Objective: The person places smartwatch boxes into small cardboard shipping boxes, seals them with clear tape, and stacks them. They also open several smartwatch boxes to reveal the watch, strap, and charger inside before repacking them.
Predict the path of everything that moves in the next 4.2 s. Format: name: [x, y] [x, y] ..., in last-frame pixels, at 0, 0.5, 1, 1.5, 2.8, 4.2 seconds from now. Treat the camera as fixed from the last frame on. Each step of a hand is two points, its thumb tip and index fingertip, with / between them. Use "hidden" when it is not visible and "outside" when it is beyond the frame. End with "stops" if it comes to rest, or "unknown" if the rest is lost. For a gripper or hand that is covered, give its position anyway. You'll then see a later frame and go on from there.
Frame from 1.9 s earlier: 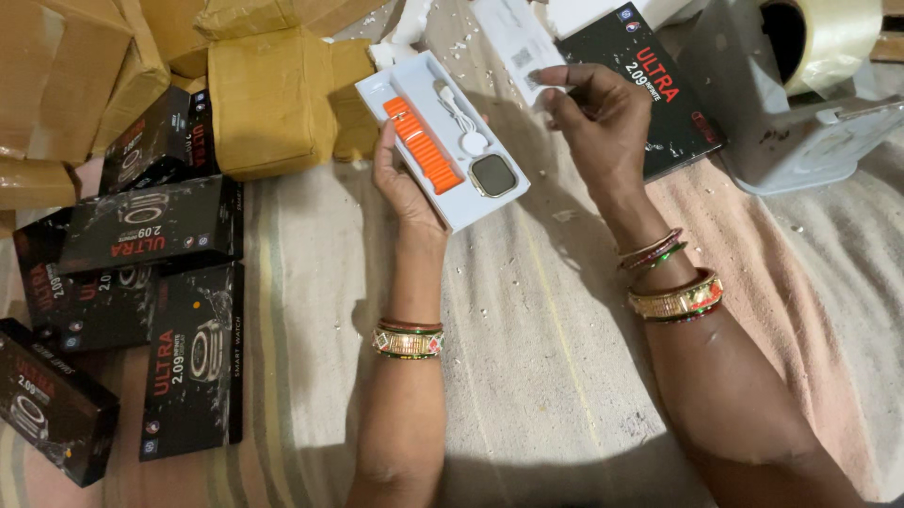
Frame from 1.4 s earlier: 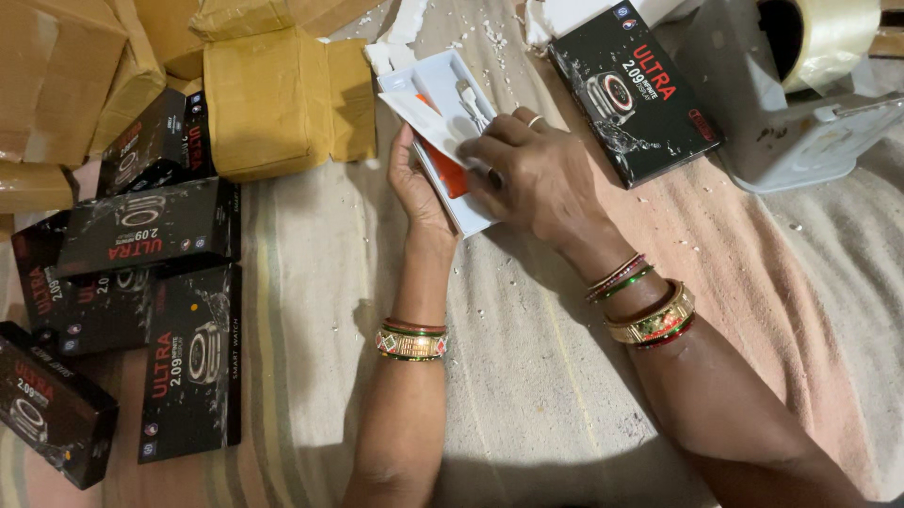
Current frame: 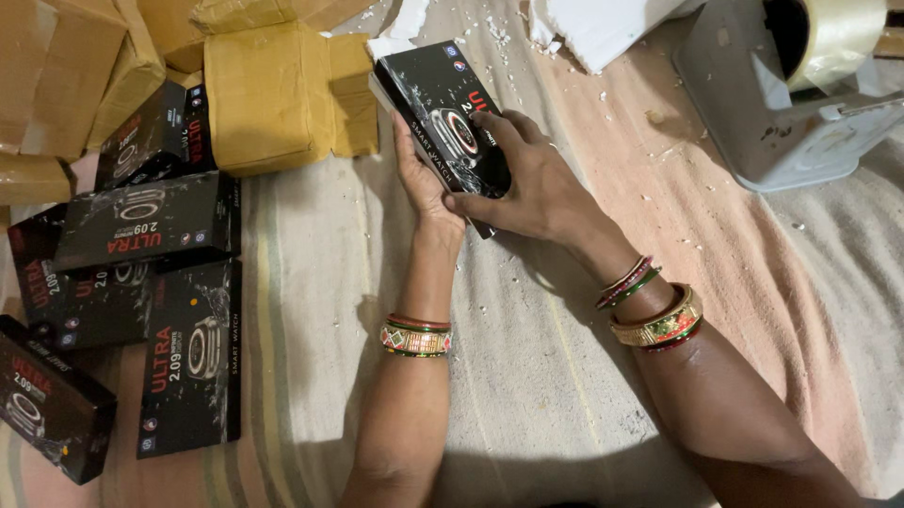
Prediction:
black ULTRA smartwatch box: [449, 130] [456, 130] [495, 142] [530, 82] [430, 14] outside
small brown cardboard shipping box: hidden hidden hidden hidden outside [614, 136]
left hand: [392, 118]/[427, 91] [407, 115]/[441, 97] [457, 117]/[480, 111] [505, 135]/[502, 125] [425, 100]/[420, 83] [692, 69]/[636, 41]
right hand: [455, 205]/[485, 115] [456, 221]/[484, 117] [532, 117]/[522, 128] [566, 87]/[564, 90] outside outside

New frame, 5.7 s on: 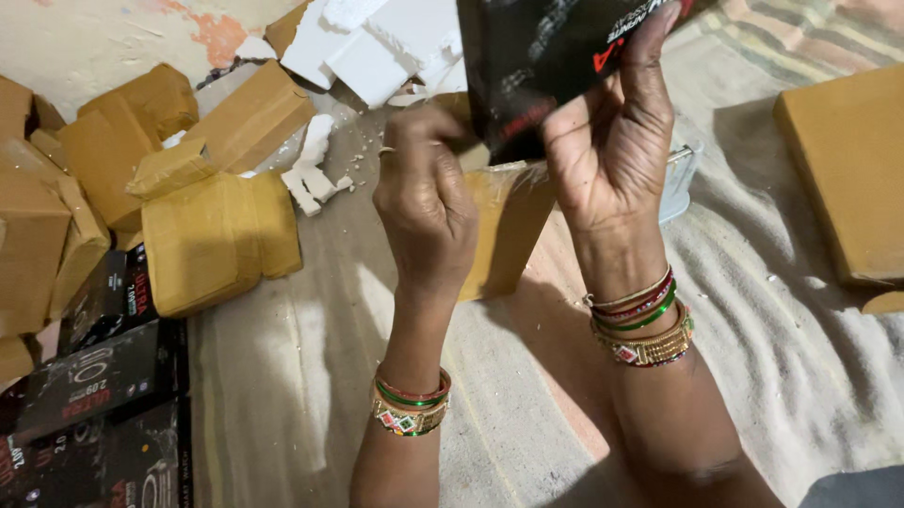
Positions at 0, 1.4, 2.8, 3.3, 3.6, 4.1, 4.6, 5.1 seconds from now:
black ULTRA smartwatch box: [558, 56] [601, 110] [529, 298] [553, 268] [526, 275] [542, 121] [464, 109] [446, 110]
small brown cardboard shipping box: [492, 212] [491, 222] [445, 198] [434, 190] [422, 189] [397, 186] [390, 205] [376, 208]
left hand: [438, 140]/[447, 126] [456, 148]/[469, 90] [440, 164]/[453, 135] [408, 159]/[418, 124] [390, 154]/[401, 119] [369, 151]/[382, 112] [331, 160]/[353, 110] [322, 161]/[330, 112]
right hand: [676, 16]/outside [694, 52]/[670, 45] [521, 292]/[474, 189] [534, 267]/[526, 186] [519, 269]/[499, 192] [602, 101]/[609, 79] [514, 82]/[532, 36] [489, 103]/[498, 71]

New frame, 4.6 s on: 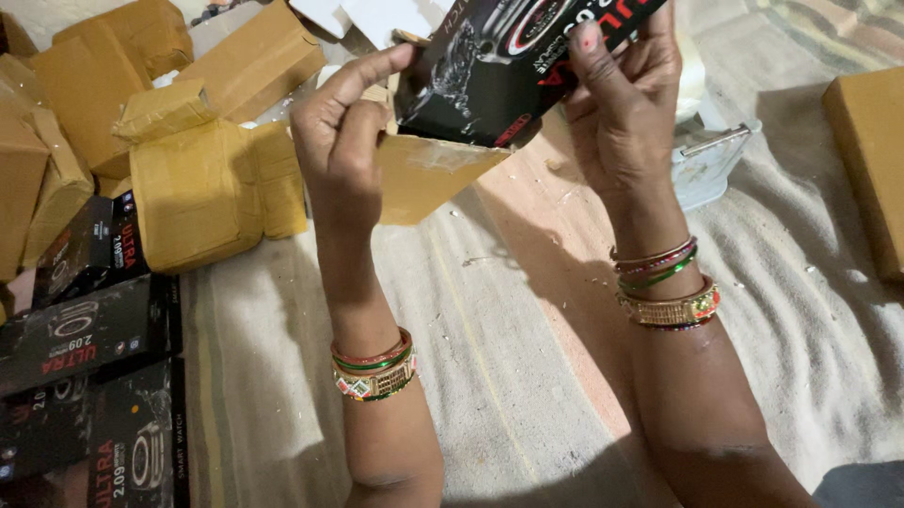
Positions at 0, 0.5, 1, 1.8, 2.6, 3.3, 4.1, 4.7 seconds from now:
black ULTRA smartwatch box: [523, 59] [502, 59] [492, 62] [473, 68] [410, 83] hidden hidden hidden
small brown cardboard shipping box: [431, 162] [412, 166] [409, 167] [454, 168] [428, 154] [411, 169] stops
left hand: [371, 105]/[401, 49] [357, 107]/[371, 50] [357, 104]/[363, 53] [380, 82]/[397, 39] [305, 81]/[302, 39] [356, 126]/[348, 85] [346, 122]/[363, 86] [378, 109]/[355, 124]
right hand: [587, 31]/outside [552, 54]/[566, 18] [521, 63]/[545, 10] [538, 61]/outside [483, 70]/[474, 66] [471, 93]/[455, 62] [481, 89]/[460, 72] [435, 140]/[442, 96]

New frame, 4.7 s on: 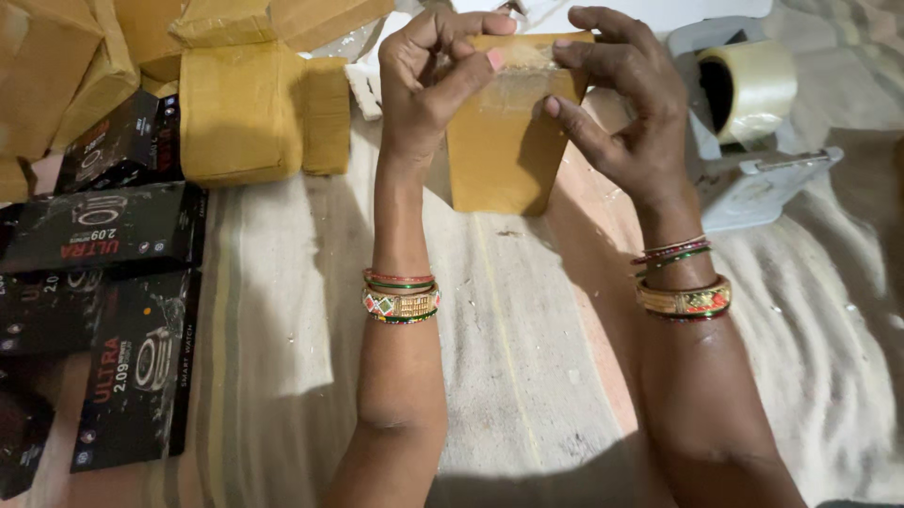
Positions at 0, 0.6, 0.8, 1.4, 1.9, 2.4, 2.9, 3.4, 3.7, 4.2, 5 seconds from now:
small brown cardboard shipping box: [511, 130] [520, 134] [533, 131] [529, 124] [512, 121] [514, 140] [506, 131] [517, 131] [523, 134] [569, 83] [518, 144]
strip of clear tape: hidden hidden [786, 142] [799, 164] [767, 146] [506, 85] [515, 82] [516, 75] [534, 75] [665, 12] [575, 130]
left hand: [489, 59]/[461, 70] [513, 51]/[509, 53] [547, 85]/[521, 62] [546, 91]/[512, 52] [529, 92]/[506, 56] [500, 115]/[509, 58] [493, 57]/[482, 16] [492, 63]/[495, 46] [519, 77]/[497, 49] [503, 130]/[484, 102] [433, 105]/[427, 123]
right hand: [542, 101]/[562, 55] [778, 121]/[798, 147] [812, 115]/[798, 135] [813, 188]/[809, 191] [794, 159]/[804, 159] [534, 82]/[542, 74] [544, 74]/[612, 16] [543, 83]/[547, 37] [552, 73]/[561, 46] [682, 39]/[690, 34] [446, 167]/[465, 117]

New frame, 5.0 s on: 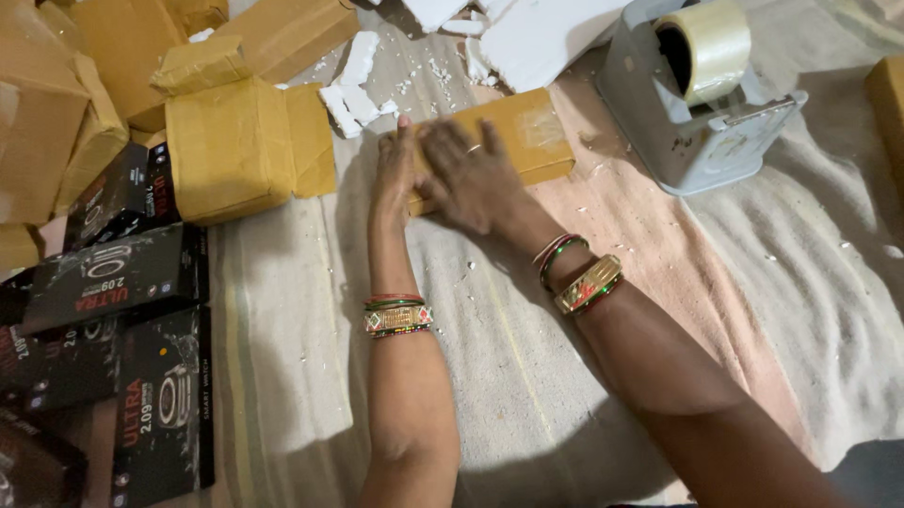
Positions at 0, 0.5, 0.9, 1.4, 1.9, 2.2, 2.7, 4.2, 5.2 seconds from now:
small brown cardboard shipping box: [487, 148] [478, 143] [493, 167] [498, 171] [485, 171] [481, 171] [497, 172] [458, 150] [251, 235]
left hand: [402, 123]/[401, 141] [404, 125]/[412, 123] [357, 115]/[382, 112] [373, 118]/[395, 118] [345, 145]/[384, 125] [353, 133]/[399, 111] [368, 130]/[405, 114] [386, 131]/[389, 154] [383, 157]/[384, 157]
right hand: [417, 181]/[430, 130] [531, 99]/[556, 78] [561, 80]/[559, 84] [445, 201]/[436, 149] [527, 131]/[556, 93] [505, 136]/[548, 87] [438, 183]/[439, 140] [460, 162]/[485, 104] [345, 193]/[342, 158]

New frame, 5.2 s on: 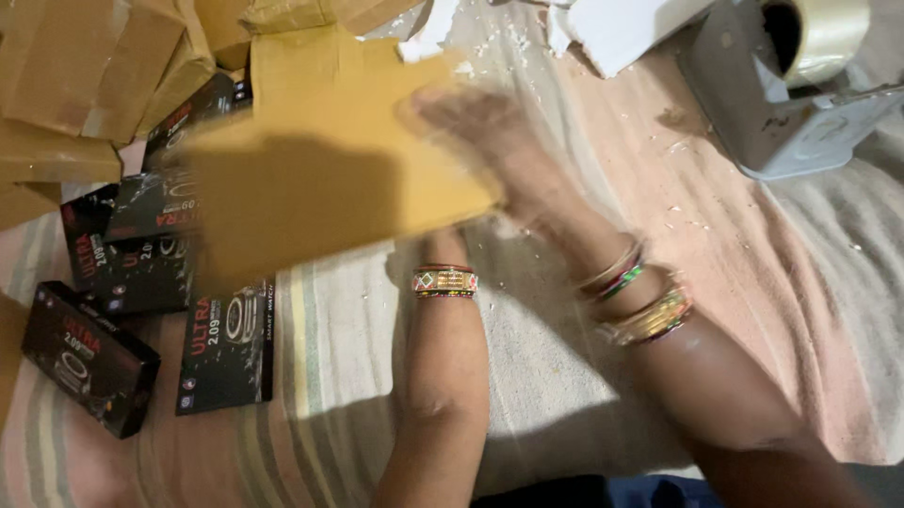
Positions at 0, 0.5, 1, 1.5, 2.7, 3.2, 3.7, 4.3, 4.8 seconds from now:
black ULTRA smartwatch box: [155, 206] [155, 206] [165, 212] [250, 101] [507, 163] [507, 163] [465, 136] [464, 148] [483, 162]
black ULTRA smartwatch box with orange dot: [226, 343] [226, 343] [226, 343] [226, 343] [437, 120] [473, 16] stops
black ULTRA smartwatch box: [148, 274] [148, 274] [148, 274] [148, 274] [197, 116] [387, 64] stops
yellow cardboard box with open flaps: [311, 63] [311, 63] [311, 63] [311, 63] [311, 63] [311, 63] [312, 59] [315, 1] [379, 40]
left hand: [451, 112]/[451, 113] [460, 113]/[460, 112] [474, 122]/[476, 116] [441, 168]/[444, 164] [195, 100]/[202, 90] [291, 64]/[243, 44] [331, 105]/[246, 83] outside [424, 62]/[401, 3]
right hand: [435, 134]/[432, 99] [248, 347]/[241, 289] [225, 258]/[194, 167] [300, 154]/[308, 88] [491, 77]/[491, 82] [472, 92]/[465, 105] [425, 157]/[423, 149] [419, 163]/[420, 129] [427, 175]/[422, 147]

